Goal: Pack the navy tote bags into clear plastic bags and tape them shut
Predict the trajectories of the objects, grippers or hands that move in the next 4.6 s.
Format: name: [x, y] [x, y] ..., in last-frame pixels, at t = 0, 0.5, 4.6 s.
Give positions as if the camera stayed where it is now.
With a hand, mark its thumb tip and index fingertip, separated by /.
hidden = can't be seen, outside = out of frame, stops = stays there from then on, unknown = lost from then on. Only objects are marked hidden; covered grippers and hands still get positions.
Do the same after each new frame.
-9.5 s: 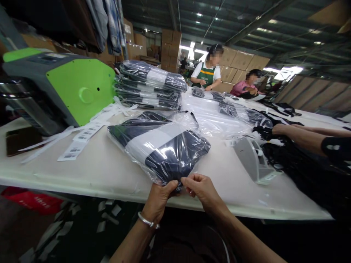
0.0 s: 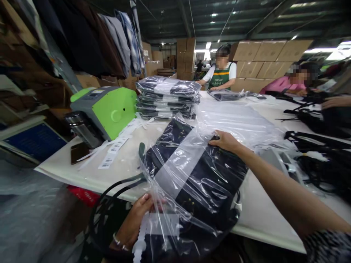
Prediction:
navy tote bags in clear plastic bag: [189, 175] [186, 166] [194, 162]
left hand: [159, 197]/[161, 200] [164, 186]/[168, 188] [174, 135]/[169, 128]
right hand: [210, 144]/[212, 138] [195, 208]/[192, 209] [186, 168]/[181, 160]

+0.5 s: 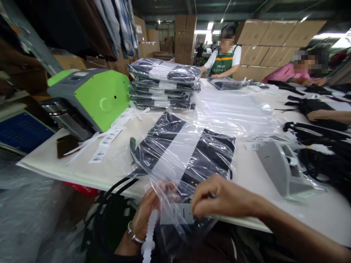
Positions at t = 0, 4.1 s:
navy tote bags in clear plastic bag: [184, 161] [192, 155]
left hand: [160, 183]/[164, 184] [171, 127]/[165, 119]
right hand: [194, 209]/[190, 210] [183, 161]/[178, 153]

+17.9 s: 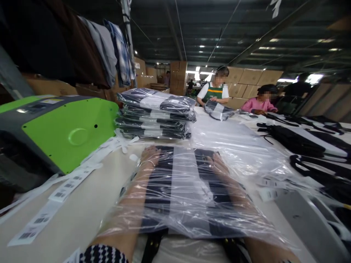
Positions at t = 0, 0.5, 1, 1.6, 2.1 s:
navy tote bags in clear plastic bag: [185, 190] [186, 201] [189, 225] [190, 237] [188, 226]

